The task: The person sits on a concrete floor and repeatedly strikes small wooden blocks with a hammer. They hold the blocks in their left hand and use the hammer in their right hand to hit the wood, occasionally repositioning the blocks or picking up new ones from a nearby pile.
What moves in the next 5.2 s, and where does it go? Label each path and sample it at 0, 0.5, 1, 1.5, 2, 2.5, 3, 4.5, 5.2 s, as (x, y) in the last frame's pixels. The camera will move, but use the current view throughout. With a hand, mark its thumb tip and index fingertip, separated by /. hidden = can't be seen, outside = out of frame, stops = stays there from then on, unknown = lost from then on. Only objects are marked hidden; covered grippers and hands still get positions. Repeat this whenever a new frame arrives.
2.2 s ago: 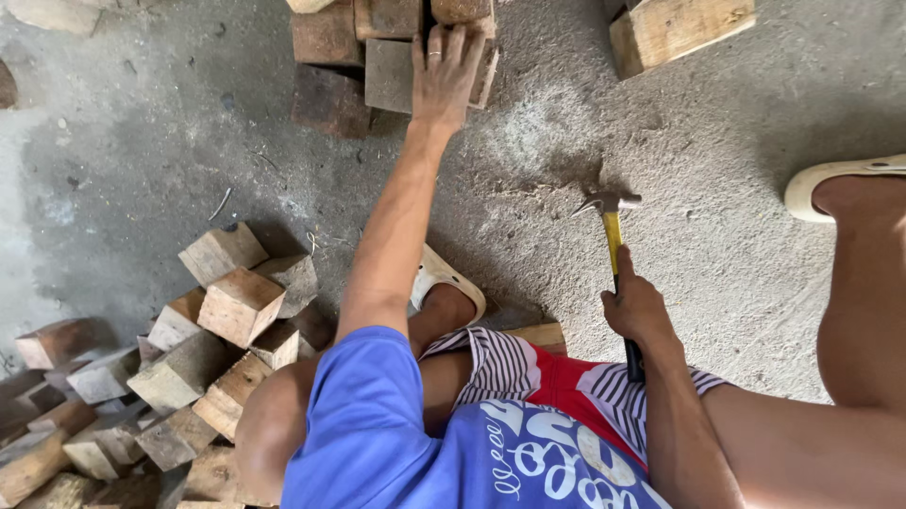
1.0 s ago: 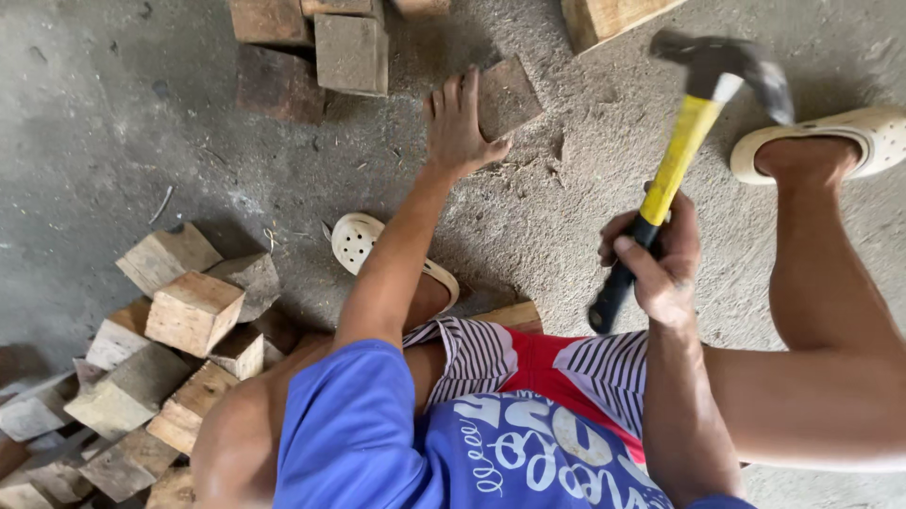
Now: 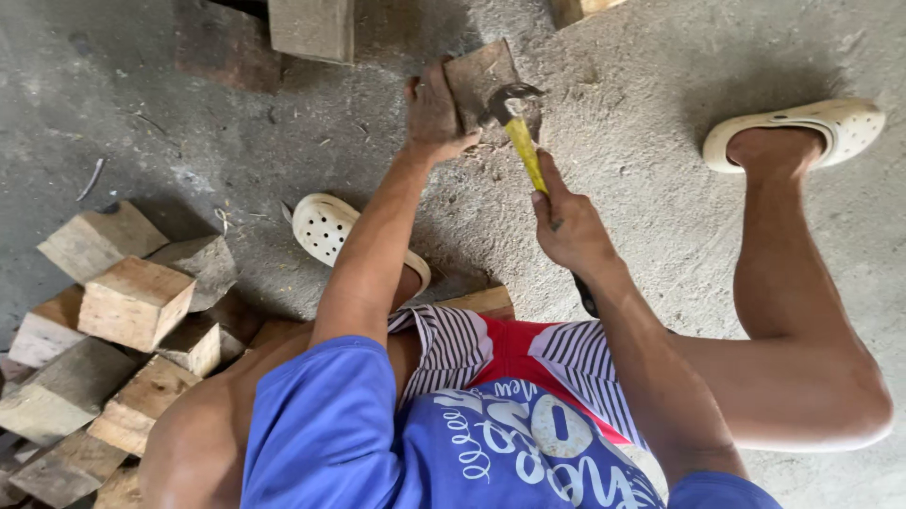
claw hammer with yellow and black handle: (532, 167) (532, 124) (539, 185) (556, 127) (540, 130) (546, 179) (549, 109) (525, 125) (591, 133)
weathered gray-brown wooden block: (480, 82) (477, 82) (489, 84) (496, 79) (486, 83) (492, 85) (495, 67) (487, 84) (497, 82)
left hand: (484, 138)/(446, 54) (478, 136)/(458, 48) (480, 120)/(463, 52) (488, 125)/(461, 44) (501, 121)/(459, 47) (485, 121)/(458, 47) (481, 110)/(456, 37) (479, 122)/(466, 50) (487, 128)/(469, 44)
right hand: (537, 194)/(547, 147) (535, 160)/(547, 117) (535, 195)/(553, 157) (549, 151)/(569, 118) (530, 159)/(555, 121) (538, 196)/(565, 159) (541, 145)/(566, 113) (521, 168)/(542, 128) (574, 165)/(598, 133)

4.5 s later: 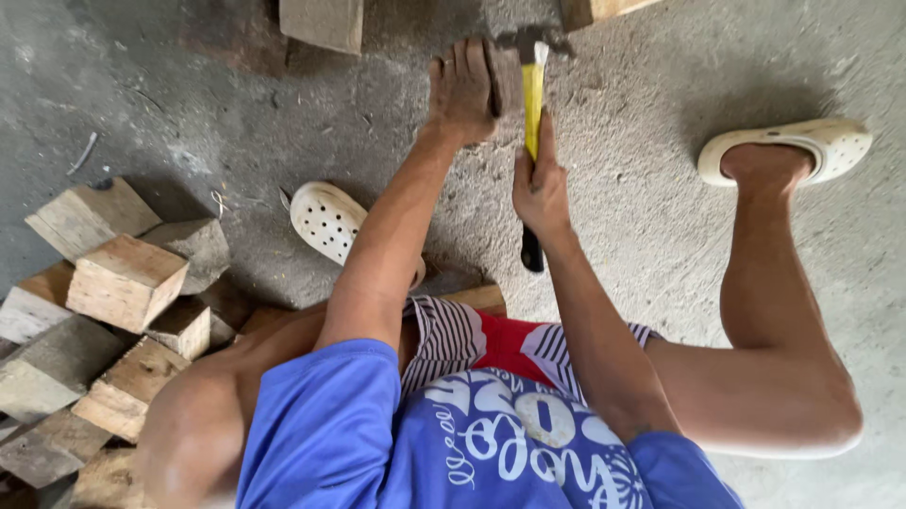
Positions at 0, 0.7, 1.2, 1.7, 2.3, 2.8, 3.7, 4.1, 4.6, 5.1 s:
claw hammer with yellow and black handle: (534, 124) (600, 139) (582, 160) (629, 137) (620, 152) (598, 157) (554, 127) (552, 150) (580, 154) (544, 107)
left hand: (483, 117)/(477, 42) (492, 124)/(482, 36) (489, 129)/(471, 42) (482, 134)/(460, 51) (478, 136)/(463, 49) (479, 132)/(459, 44) (476, 136)/(442, 55) (478, 132)/(444, 54) (479, 129)/(440, 52) (480, 138)/(445, 55)
right hand: (526, 168)/(550, 129) (581, 170)/(606, 140) (572, 171)/(565, 166) (587, 171)/(606, 150) (593, 156)/(591, 140) (541, 168)/(567, 153) (538, 156)/(544, 149) (539, 175)/(544, 174) (552, 181)/(554, 188) (534, 137)/(534, 138)

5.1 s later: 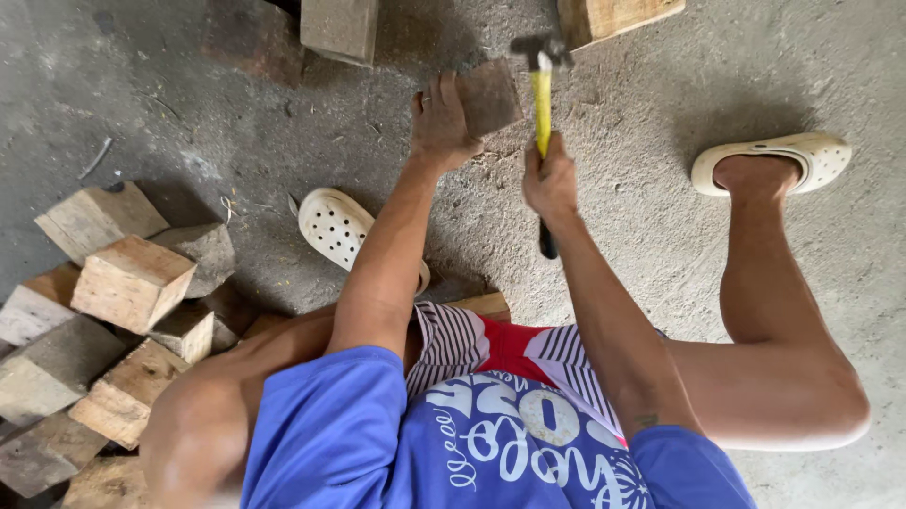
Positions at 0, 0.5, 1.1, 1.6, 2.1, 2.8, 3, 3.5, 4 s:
claw hammer with yellow and black handle: (544, 120) (571, 165) (635, 136) (554, 126) (559, 133) (555, 155) (574, 172) (578, 154) (563, 153)
left hand: (483, 151)/(449, 72) (489, 140)/(447, 63) (473, 144)/(447, 71) (473, 145)/(450, 74) (475, 137)/(448, 64) (478, 137)/(464, 70) (452, 49)/outside (496, 137)/(466, 63) (471, 135)/(474, 59)
right hand: (534, 149)/(535, 149) (548, 185)/(549, 193) (591, 177)/(584, 166) (535, 146)/(535, 142) (541, 160)/(545, 166) (544, 176)/(546, 184) (553, 188)/(553, 203) (563, 183)/(553, 195) (545, 172)/(548, 169)

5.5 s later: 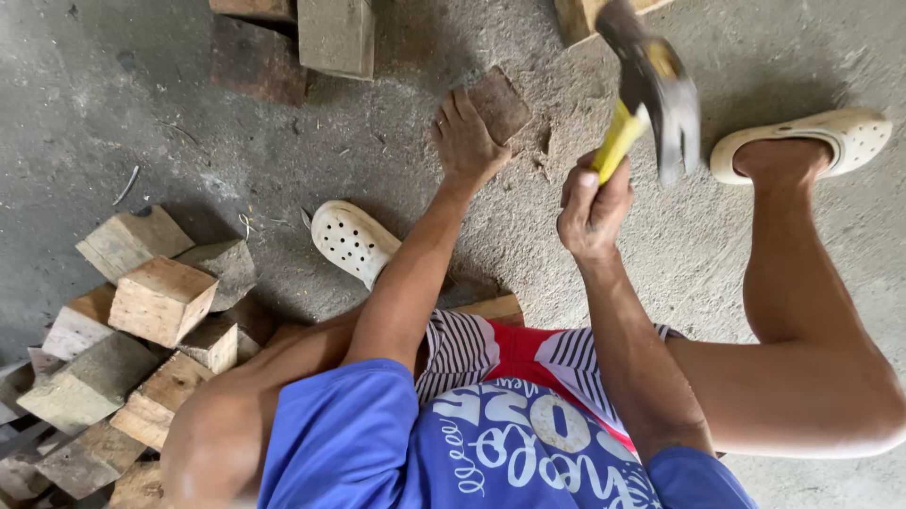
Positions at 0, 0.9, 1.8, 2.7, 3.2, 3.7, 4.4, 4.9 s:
claw hammer with yellow and black handle: (621, 136) (560, 140) (565, 156) (585, 168) (529, 180) (514, 150) (547, 184) (563, 182)
weathered gray-brown wooden block: (495, 107) (497, 111) (498, 104) (497, 98) (489, 117) (489, 117) (483, 125) (503, 101)
left hand: (510, 149)/(456, 82) (503, 149)/(464, 82) (503, 146)/(468, 80) (513, 140)/(459, 74) (488, 166)/(447, 85) (486, 170)/(448, 87) (483, 165)/(444, 92) (503, 148)/(466, 74)
right hand: (590, 176)/(582, 173) (552, 159)/(553, 172) (554, 182)/(553, 192) (567, 192)/(559, 201) (522, 204)/(547, 193) (516, 172)/(528, 180) (541, 211)/(549, 219) (554, 199)/(547, 214)

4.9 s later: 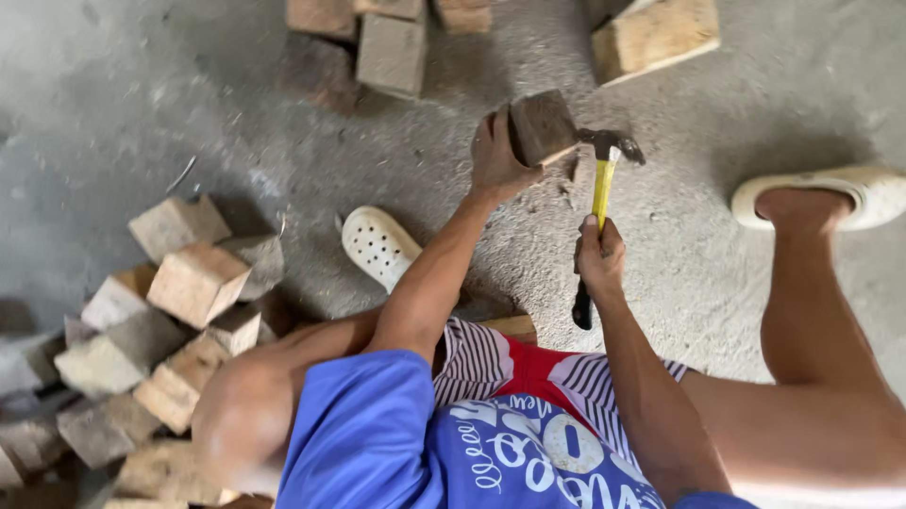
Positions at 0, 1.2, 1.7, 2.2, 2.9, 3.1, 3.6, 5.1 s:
claw hammer with yellow and black handle: (599, 202) (609, 215) (617, 212) (616, 204) (616, 199) (615, 203) (612, 208) (607, 190)
weathered gray-brown wooden block: (541, 129) (652, 43) stops
orange-brown wooden block with nail holes: (463, 13) outside (476, 63) (513, 110) (489, 121) (485, 115) (508, 121) (516, 132)
left hand: (540, 170)/(508, 104) (425, 37)/outside (477, 104)/(448, 22) (511, 163)/(497, 73) (495, 171)/(476, 82) (484, 155)/(454, 79) (519, 180)/(466, 95) (535, 170)/(501, 115)
right hand: (590, 218)/(582, 233) (597, 228)/(610, 229) (608, 225)/(620, 225) (605, 219)/(615, 218) (604, 219)/(615, 223) (601, 220)/(611, 225) (596, 222)/(607, 227) (564, 185)/(565, 174)

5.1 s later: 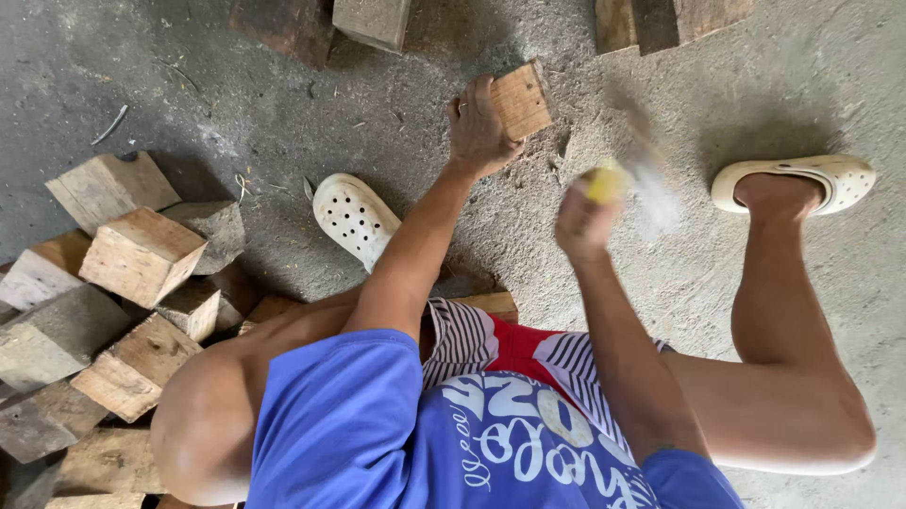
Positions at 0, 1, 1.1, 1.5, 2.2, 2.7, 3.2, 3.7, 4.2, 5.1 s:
claw hammer with yellow and black handle: (616, 181) (868, 208) (861, 203) (629, 113) (590, 168) (571, 188) (733, 160) (584, 136) (602, 166) (584, 160)
orange-brown wooden block with nail holes: (518, 102) (523, 96) (523, 90) (525, 66) (517, 109) (505, 79) (513, 91) (530, 73) (538, 96) (540, 94)
left hand: (521, 141)/(495, 77) (529, 135)/(495, 68) (529, 131)/(495, 66) (533, 129)/(495, 65) (523, 135)/(491, 69) (497, 90)/(460, 49) (512, 122)/(487, 74) (522, 133)/(495, 64) (525, 142)/(507, 67) (529, 137)/(513, 65)
right hand: (573, 170)/(573, 158) (731, 199)/(728, 200) (773, 236)/(768, 229) (590, 165)/(597, 171) (563, 192)/(569, 198) (547, 206)/(555, 202) (687, 190)/(690, 162) (569, 181)/(564, 178) (569, 181)/(570, 185) (564, 179)/(569, 186)

